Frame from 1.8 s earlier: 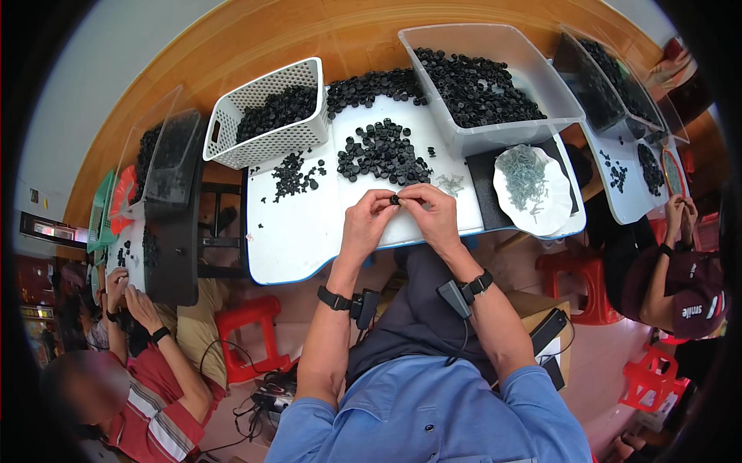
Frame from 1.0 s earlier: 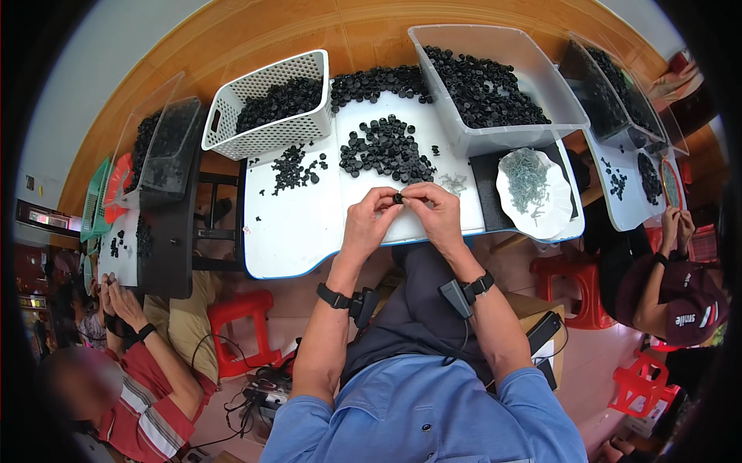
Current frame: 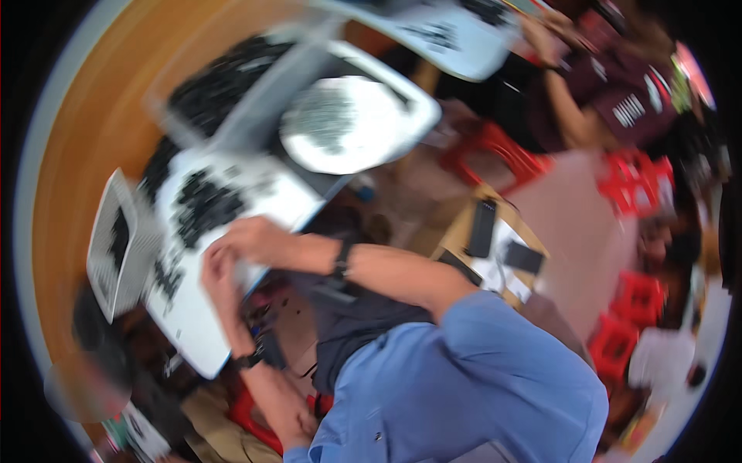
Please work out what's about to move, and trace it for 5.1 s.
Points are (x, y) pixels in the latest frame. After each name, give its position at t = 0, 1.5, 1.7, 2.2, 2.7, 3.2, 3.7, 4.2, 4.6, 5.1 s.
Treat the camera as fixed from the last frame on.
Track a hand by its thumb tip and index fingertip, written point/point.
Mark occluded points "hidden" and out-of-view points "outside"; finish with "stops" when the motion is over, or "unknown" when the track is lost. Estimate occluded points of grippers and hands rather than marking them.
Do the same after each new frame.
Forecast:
small black plastic cap: hidden hidden hidden hidden hidden (215, 241) (231, 241) stops
left hand: (228, 250)/(226, 243) (230, 244)/(227, 236) (232, 247)/(228, 238) (123, 250)/(107, 244) (219, 231)/(206, 225) (222, 239)/(213, 238) (238, 241)/(230, 237) stops
right hand: (231, 253)/(217, 250) (237, 240)/(231, 238) (242, 237)/(235, 234) (243, 231)/(235, 229) (249, 205)/(246, 198) (249, 204)/(247, 202) (279, 169)/(277, 167) (278, 162)/(278, 159) (260, 167)/(260, 163) (259, 167)/(260, 164)

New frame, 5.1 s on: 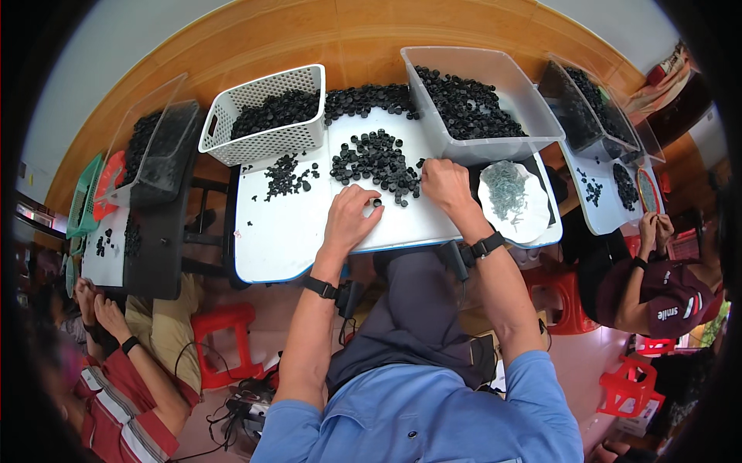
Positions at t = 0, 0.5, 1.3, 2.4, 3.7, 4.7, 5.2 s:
small black plastic cap: (377, 203) (375, 203) (375, 203) (397, 207) (392, 209) (398, 206) (382, 207)
left hand: (379, 208)/(377, 196) (378, 208)/(377, 195) (379, 210)/(378, 197) (399, 212)/(394, 202) (395, 212)/(391, 201) (398, 211)/(394, 201) (370, 207)/(369, 194)
right hand: (429, 176)/(431, 175) (412, 200)/(409, 195) (406, 206)/(405, 200) (407, 208)/(409, 204) (401, 207)/(402, 202) (402, 206)/(398, 199) (418, 200)/(413, 194)

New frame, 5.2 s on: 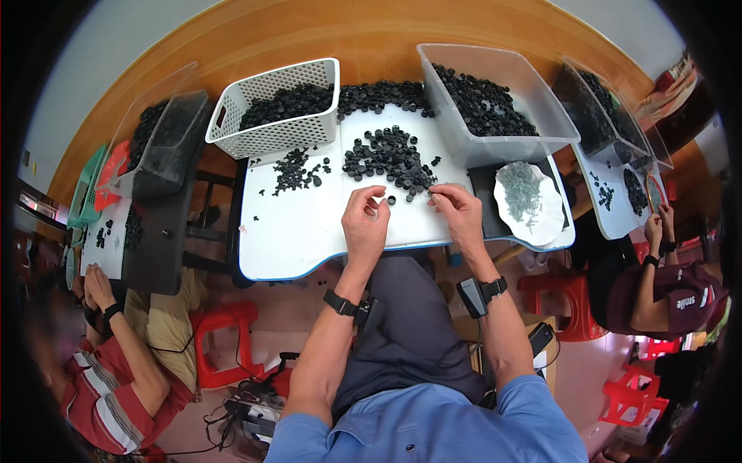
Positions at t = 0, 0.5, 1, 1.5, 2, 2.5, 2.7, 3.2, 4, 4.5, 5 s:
small black plastic cap: (392, 200) (392, 200) (410, 198) (409, 199) (412, 200) (414, 200) (413, 200) stops
small translucent pin: hidden (431, 194) (432, 195) (418, 202) hidden hidden hidden hidden hidden hidden hidden
left hand: (385, 203)/(384, 189) (394, 203)/(393, 192) (410, 205)/(405, 192) (407, 207)/(403, 192) (410, 208)/(407, 194) (409, 209)/(406, 195) (407, 208)/(404, 195) (407, 209)/(405, 196) (410, 209)/(407, 197) (408, 206)/(409, 196) (403, 202)/(403, 194)
right hand: (434, 198)/(430, 192) (430, 195)/(427, 187) (428, 197)/(428, 188) (419, 204)/(419, 194) (418, 203)/(419, 195) (424, 202)/(424, 194) (421, 202)/(421, 196) (419, 205)/(418, 197) (421, 205)/(419, 200) (416, 209)/(415, 199) (443, 190)/(444, 182)

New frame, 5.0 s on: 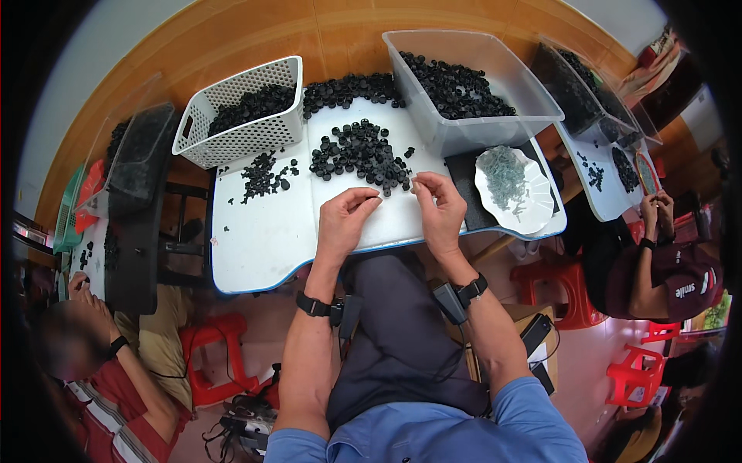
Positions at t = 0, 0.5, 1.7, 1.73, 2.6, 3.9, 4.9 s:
small black plastic cap: (379, 197) (373, 193) (375, 192) (375, 193) (388, 199) (369, 184) (380, 189)
left hand: (376, 201)/(375, 192) (377, 200)/(373, 190) (379, 199)/(378, 188) (378, 199)/(377, 187) (393, 205)/(392, 195) (375, 188)/(369, 178) (384, 195)/(379, 184)
right hand: (417, 184)/(418, 176) (428, 187)/(427, 182) (392, 198)/(397, 195) (392, 198)/(397, 194) (426, 174)/(428, 173) (426, 179)/(424, 175) (392, 186)/(388, 173)

